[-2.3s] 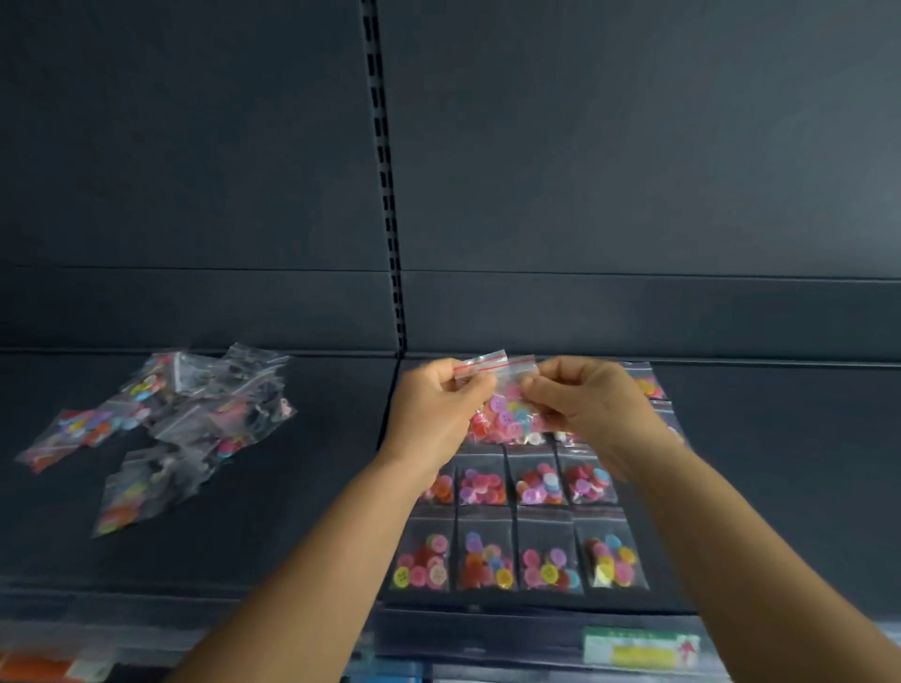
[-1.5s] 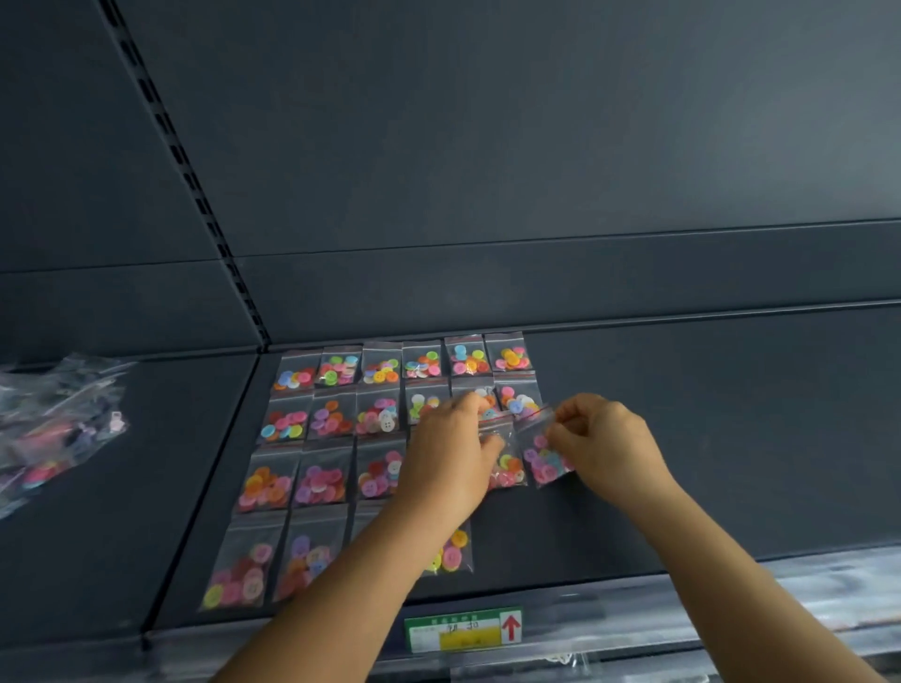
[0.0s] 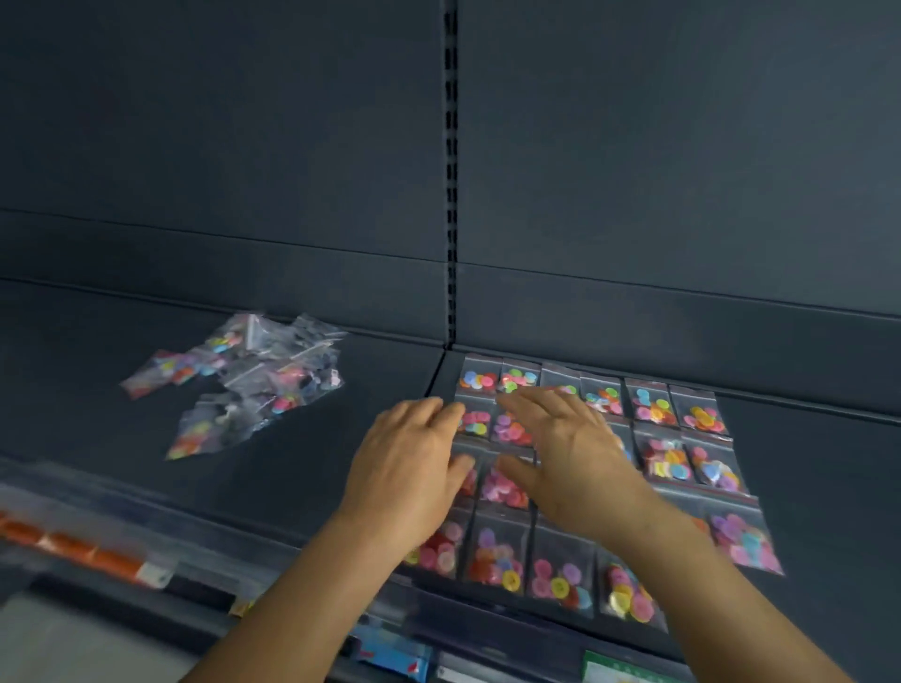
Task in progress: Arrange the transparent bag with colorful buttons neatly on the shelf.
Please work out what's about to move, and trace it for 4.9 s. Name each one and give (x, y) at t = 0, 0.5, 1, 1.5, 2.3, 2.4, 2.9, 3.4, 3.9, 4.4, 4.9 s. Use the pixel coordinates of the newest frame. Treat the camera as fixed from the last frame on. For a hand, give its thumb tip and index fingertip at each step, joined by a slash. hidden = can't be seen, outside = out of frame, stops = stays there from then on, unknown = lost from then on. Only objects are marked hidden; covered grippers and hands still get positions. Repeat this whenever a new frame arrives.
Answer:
clear bag of purple and yellow buttons: hidden hidden hidden hidden (115, 375) (108, 361) (246, 362) (506, 435) (716, 585) (732, 620) (722, 617)
clear bag of blue and orange buttons: hidden hidden (146, 363) (132, 381) (141, 367) (144, 359) (272, 338) (568, 423) (804, 592) (790, 628) (779, 627)
left hand: (478, 444)/(466, 381) (235, 422)/(234, 378) (166, 412)/(174, 388) (126, 390)/(140, 394) (118, 369)/(105, 349) (114, 357)/(108, 336) (238, 345)/(251, 333) (502, 406)/(509, 413) (714, 542)/(719, 538) (742, 584)/(731, 541) (735, 613)/(734, 572)
right hand: (491, 451)/(492, 381) (254, 416)/(261, 367) (199, 408)/(199, 385) (162, 398)/(166, 399) (171, 362)/(163, 354) (172, 357)/(163, 333) (291, 318)/(281, 334) (579, 395)/(578, 410) (798, 544)/(790, 561) (788, 596)/(771, 551) (762, 616)/(740, 588)

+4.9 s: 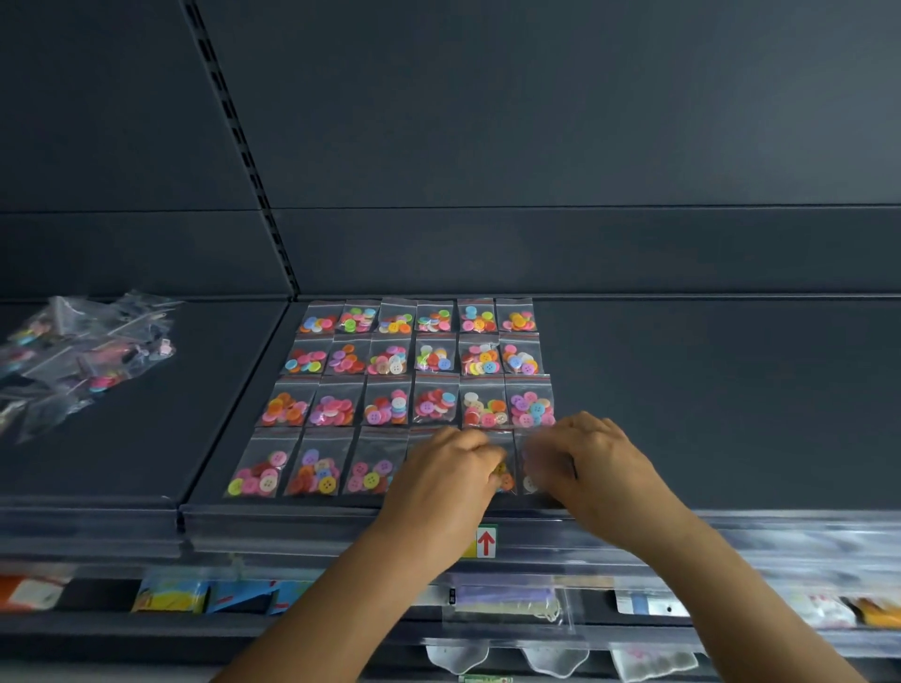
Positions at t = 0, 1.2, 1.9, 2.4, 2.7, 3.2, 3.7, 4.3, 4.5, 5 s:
clear bag of purple and yellow buttons: (501, 469) hidden hidden hidden hidden hidden hidden (488, 447) stops
clear bag of colorful buttons: outside outside outside outside outside outside (278, 298) (510, 292) (554, 278) (548, 271)
clear bag of colorful buttons: outside outside outside outside outside outside (317, 273) (539, 270) (580, 267) (606, 265)
left hand: (506, 462)/(514, 434) (33, 413)/(21, 362) outside outside outside outside (268, 272)/(269, 273) (515, 262)/(519, 260) (557, 274)/(555, 270) (537, 270)/(545, 272)
right hand: (530, 460)/(520, 445) (68, 411)/(78, 352) outside outside outside outside (322, 256)/(319, 272) (541, 258)/(532, 270) (577, 257)/(569, 267) (610, 256)/(603, 269)

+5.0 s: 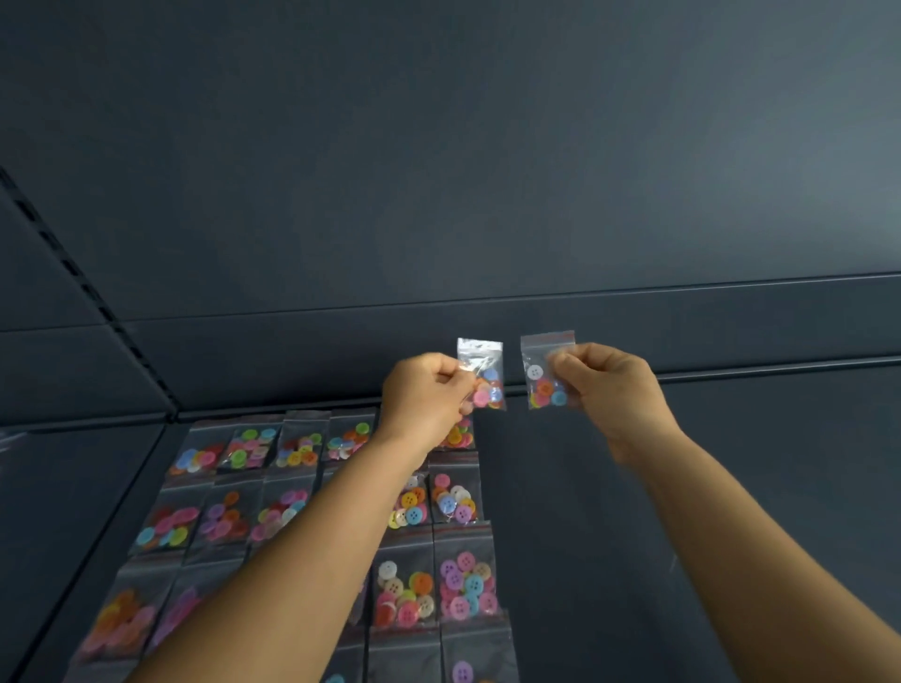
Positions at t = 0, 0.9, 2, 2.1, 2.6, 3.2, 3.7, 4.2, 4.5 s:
clear bag of colorful buttons: (481, 375) (495, 409) (502, 424) (509, 424) (505, 416) hidden hidden hidden hidden
clear bag of colorful buttons: (549, 372) (535, 412) (535, 417) stops
left hand: (468, 376)/(477, 380) (499, 441)/(514, 408) (475, 427)/(486, 403) (499, 423)/(501, 407) (497, 429)/(505, 416) (359, 436)/(339, 377) outside outside outside
right hand: (554, 355)/(547, 371) (546, 413)/(533, 414) (523, 410)/(512, 395) (538, 410)/(528, 404) (538, 420)/(528, 410) (371, 442)/(374, 381) outside outside outside

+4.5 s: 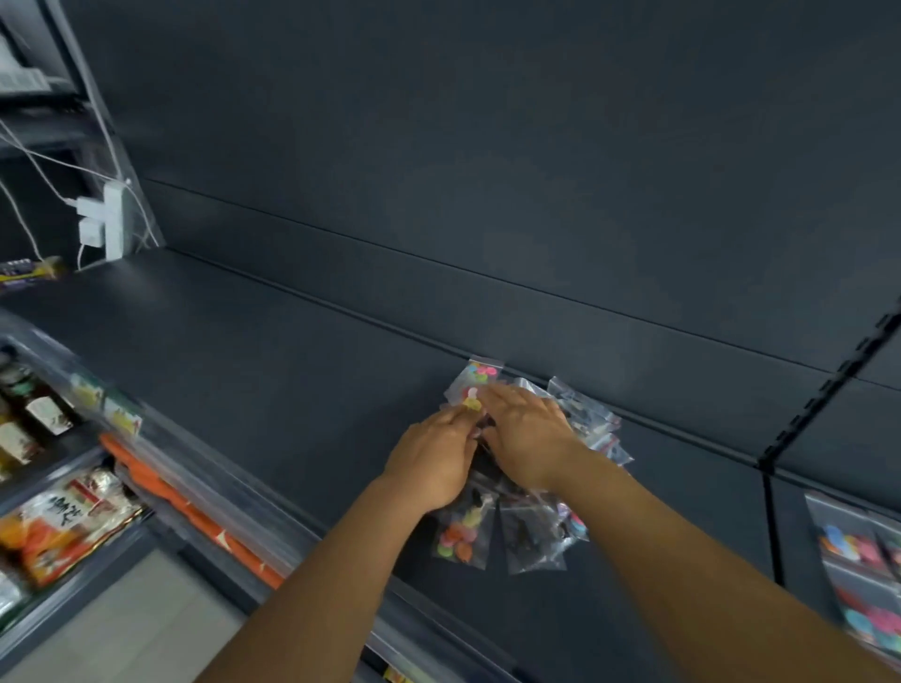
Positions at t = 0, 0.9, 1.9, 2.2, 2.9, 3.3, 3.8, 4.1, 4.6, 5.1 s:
clear bag of colorful buttons: hidden (451, 474) outside outside outside outside outside outside stops
clear bag of yellow and mixed buttons: (472, 397) (475, 444) outside outside outside outside outside outside stops
left hand: (475, 432)/(484, 407) (454, 454)/(446, 431) outside outside outside outside outside outside outside outside/(596, 623)
right hand: (481, 425)/(474, 386) (479, 424)/(474, 426) outside outside outside outside outside outside outside outside/(661, 634)

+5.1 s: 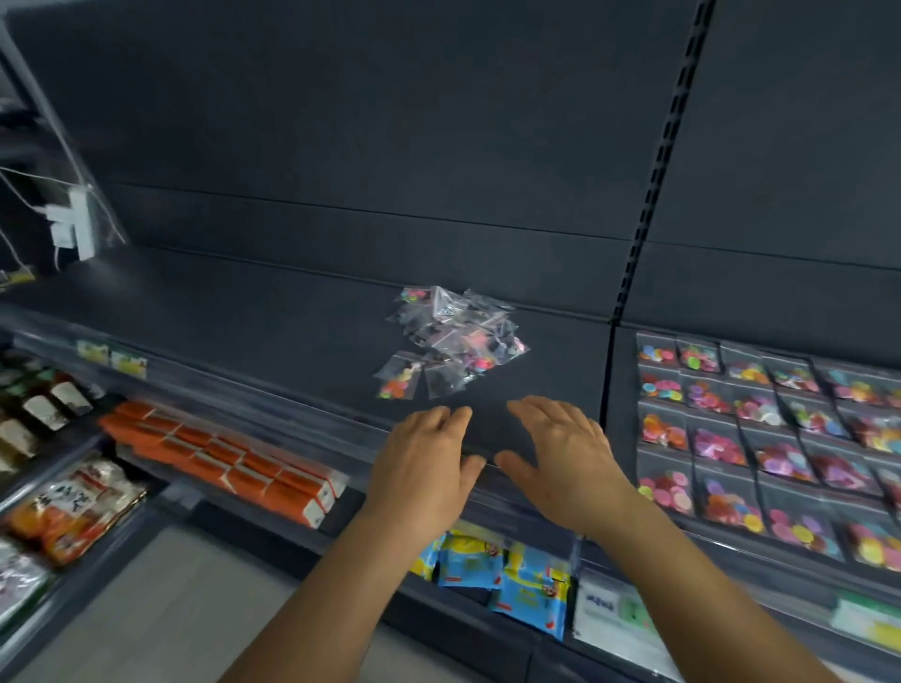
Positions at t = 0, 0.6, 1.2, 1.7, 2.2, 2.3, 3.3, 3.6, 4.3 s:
clear bag of orange and yellow buttons: (398, 377) (399, 373) (399, 369) (395, 364) (397, 349) (405, 356) (572, 364) (729, 388) outside
clear bag of mostly pink buttons: hidden hidden hidden hidden (463, 377) (449, 386) (602, 375) (775, 400) outside
clear bag of dark metallic buttons: hidden hidden (493, 338) (481, 354) (509, 367) stops
left hand: (485, 443)/(468, 389) (417, 376)/(420, 348) (405, 374)/(396, 352) (394, 374)/(394, 360) (400, 352)/(400, 348) (409, 359)/(408, 353) (592, 373)/(591, 373) (749, 411)/(753, 388) outside
right hand: (492, 447)/(506, 389) (461, 365)/(463, 336) (449, 373)/(423, 365) (458, 369)/(461, 371) (484, 375)/(482, 382) (464, 384)/(468, 405) (613, 374)/(609, 377) (784, 392)/(778, 400) outside

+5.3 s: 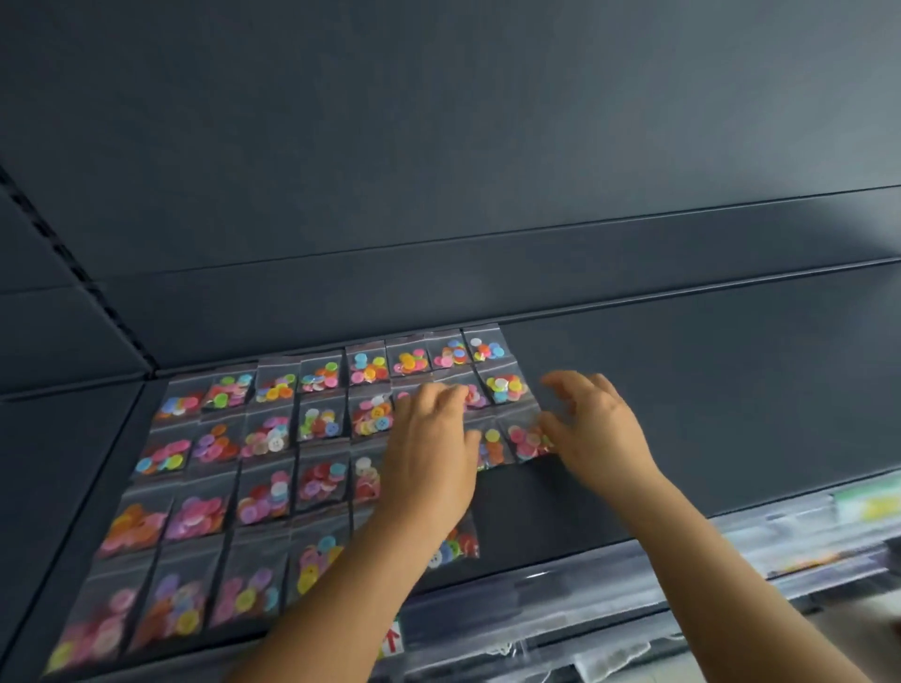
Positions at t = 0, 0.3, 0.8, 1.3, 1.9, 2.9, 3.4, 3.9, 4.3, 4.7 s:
clear bag of orange and yellow buttons: (489, 445) (492, 442) (428, 469) (428, 469) hidden hidden hidden hidden hidden hidden
clear bag of mostly pink buttons: (528, 437) (527, 436) (467, 451) (467, 451) hidden hidden hidden hidden hidden hidden
left hand: (477, 419)/(463, 374) (483, 446)/(486, 423) (426, 447)/(408, 390) (50, 538)/(16, 467) outside outside outside outside outside outside
right hand: (544, 412)/(543, 380) (525, 436)/(512, 433) (437, 449)/(431, 399) (38, 552)/(57, 460) outside outside outside outside outside outside

